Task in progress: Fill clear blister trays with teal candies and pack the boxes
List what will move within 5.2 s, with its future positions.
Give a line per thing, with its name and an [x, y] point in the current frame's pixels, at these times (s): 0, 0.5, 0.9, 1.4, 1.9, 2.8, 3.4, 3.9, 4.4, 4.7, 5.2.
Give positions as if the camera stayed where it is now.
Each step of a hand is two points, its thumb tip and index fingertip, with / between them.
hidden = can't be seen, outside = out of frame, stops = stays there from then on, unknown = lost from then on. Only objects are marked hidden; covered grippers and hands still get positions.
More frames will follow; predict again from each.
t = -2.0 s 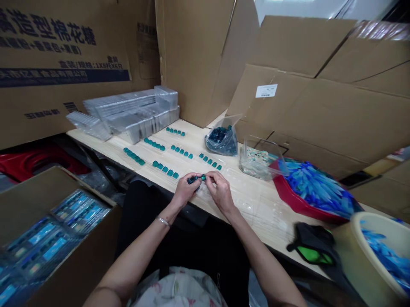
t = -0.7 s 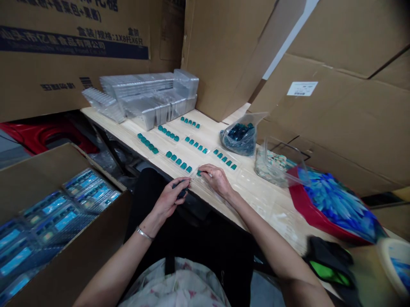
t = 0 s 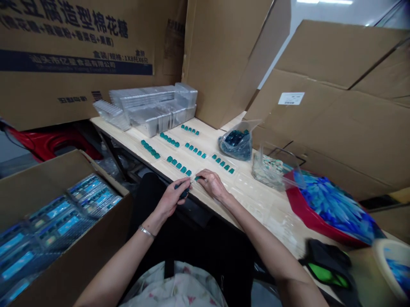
handful of teal candies: [182, 192] [183, 187] [193, 188] [195, 190] [194, 184] [193, 181] [192, 183] [187, 187] [185, 185] [194, 184] [197, 182]
teal candy: hidden hidden [198, 180] [203, 179] [206, 175] [205, 180] [208, 181] [212, 182] [213, 180] [210, 178] [208, 177]
left hand: [190, 182]/[191, 179] [186, 175]/[192, 177] [196, 175]/[201, 181] [201, 177]/[204, 181] [205, 178]/[203, 176] [203, 182]/[202, 179] [200, 183]/[200, 180] [195, 186]/[196, 184] [196, 184]/[195, 184] [205, 182]/[204, 180] [206, 181]/[206, 179]
right hand: [199, 180]/[194, 177] [197, 178]/[195, 175] [201, 179]/[198, 177] [207, 179]/[204, 178] [212, 174]/[209, 171] [210, 183]/[207, 182] [211, 182]/[208, 181] [215, 182]/[210, 179] [216, 183]/[211, 179] [215, 181]/[212, 175] [210, 180]/[209, 177]

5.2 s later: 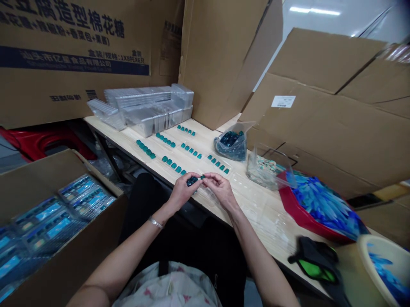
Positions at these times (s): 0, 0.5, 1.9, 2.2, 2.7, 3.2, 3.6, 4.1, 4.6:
handful of teal candies: [192, 181] [192, 181] [184, 186] [185, 188] [183, 182] [194, 186] [194, 183] [195, 182] [196, 182]
teal candy: hidden hidden hidden hidden hidden [197, 178] [205, 174] [206, 177] [206, 180]
left hand: [201, 181]/[200, 178] [198, 180]/[201, 177] [192, 186]/[192, 184] [191, 188]/[191, 187] [185, 169]/[191, 174] [198, 171]/[202, 180] [205, 176]/[204, 176] [207, 179]/[205, 176] [205, 182]/[205, 178]
right hand: [204, 180]/[204, 176] [202, 181]/[200, 175] [203, 180]/[200, 179] [196, 181]/[194, 182] [196, 180]/[193, 178] [199, 180]/[198, 176] [207, 175]/[208, 174] [210, 179]/[210, 179] [211, 183]/[209, 185]

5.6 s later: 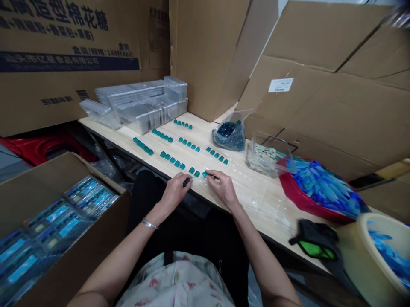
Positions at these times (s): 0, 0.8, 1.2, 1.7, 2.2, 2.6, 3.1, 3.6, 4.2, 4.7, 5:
handful of teal candies: [186, 182] [186, 178] [194, 176] [196, 176] [190, 182] [188, 182] [196, 181] [201, 183] [201, 178] [206, 184] [204, 186]
teal candy: hidden hidden [203, 172] [209, 173] [208, 180] [208, 180] hidden hidden hidden hidden [211, 177]
teal candy: hidden hidden hidden hidden hidden hidden [202, 174] [208, 174] [211, 175] [214, 181] [216, 185]
left hand: [192, 180]/[194, 178] [189, 166]/[195, 170] [196, 163]/[202, 168] [209, 175]/[207, 173] [202, 184]/[200, 182] [192, 171]/[197, 173] [198, 166]/[205, 172] [207, 170]/[211, 174] [211, 176]/[212, 175] [213, 182]/[218, 178] [207, 189]/[209, 187]
right hand: [207, 176]/[204, 171] [203, 178]/[200, 174] [204, 175]/[204, 172] [211, 177]/[209, 170] [210, 180]/[206, 179] [208, 180]/[205, 179] [208, 177]/[205, 173] [211, 175]/[209, 172] [215, 175]/[213, 174] [217, 179]/[217, 180] [221, 181]/[217, 180]

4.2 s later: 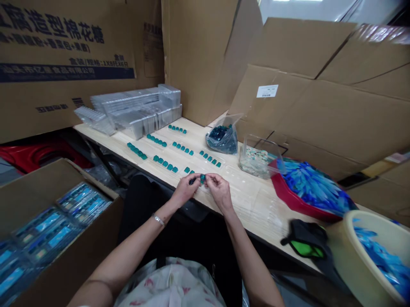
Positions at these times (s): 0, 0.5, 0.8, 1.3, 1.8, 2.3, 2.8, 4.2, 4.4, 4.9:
handful of teal candies: [192, 181] [197, 187] [196, 189] [194, 192] [195, 188] [195, 184] hidden [208, 183] stops
teal candy: [202, 177] [205, 184] [208, 188] [206, 190] [210, 184] [209, 183] [208, 183] hidden hidden hidden
left hand: [202, 178]/[204, 177] [203, 185]/[209, 180] [198, 191]/[201, 190] [199, 191]/[200, 190] [207, 187]/[208, 184] [204, 182]/[206, 182] [200, 193]/[202, 194] [219, 182]/[219, 180] [219, 185]/[222, 182] [220, 185]/[221, 182]
right hand: [206, 177]/[204, 177] [207, 181]/[208, 182] [212, 183]/[209, 182] [208, 192]/[204, 188] [213, 185]/[212, 181] [213, 185]/[212, 182] [208, 183]/[204, 186] [220, 185]/[218, 182] [221, 186]/[220, 185] [225, 189]/[222, 187]

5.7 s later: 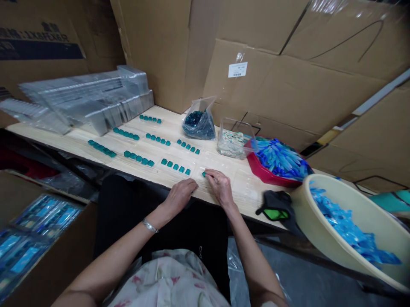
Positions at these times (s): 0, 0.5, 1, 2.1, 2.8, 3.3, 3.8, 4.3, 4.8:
handful of teal candies: [188, 185] [184, 181] [180, 178] [186, 179] [189, 174] [188, 170] [183, 172] [181, 172] [189, 174]
teal candy: hidden hidden hidden [195, 168] [199, 170] [200, 170] [209, 154] stops
left hand: [196, 189]/[201, 191] [198, 188]/[200, 189] [192, 175]/[194, 175] [191, 163]/[198, 166] [196, 172]/[201, 168] [198, 168]/[200, 166] [195, 169]/[195, 170] [180, 155]/[189, 160] [188, 152]/[196, 166]
right hand: [207, 175]/[203, 174] [202, 174]/[198, 173] [202, 174]/[199, 173] [198, 169]/[197, 165] [200, 174]/[199, 169] [205, 169]/[205, 165] [209, 154]/[205, 154] [200, 157]/[198, 157] [192, 166]/[190, 162]

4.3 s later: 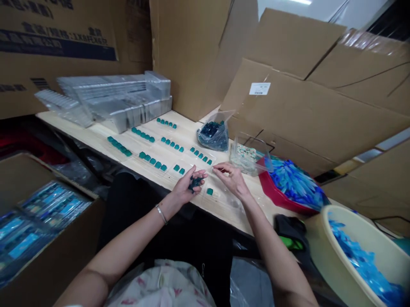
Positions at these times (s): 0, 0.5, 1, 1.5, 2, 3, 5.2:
handful of teal candies: [195, 182] [204, 186] [205, 178] [207, 180] [208, 188] hidden hidden
teal candy: hidden [206, 176] [219, 176] [220, 180] [227, 184] [223, 170] [229, 172]
left hand: [196, 165]/[204, 171] [205, 164]/[211, 179] [218, 176]/[218, 173] [220, 182]/[220, 176] [218, 192]/[220, 185] [212, 201]/[212, 202] unknown
right hand: [216, 170]/[213, 169] [207, 178]/[205, 173] [221, 180]/[218, 174] [225, 183]/[223, 181] [229, 185]/[229, 182] [226, 170]/[222, 169] [219, 187]/[214, 181]

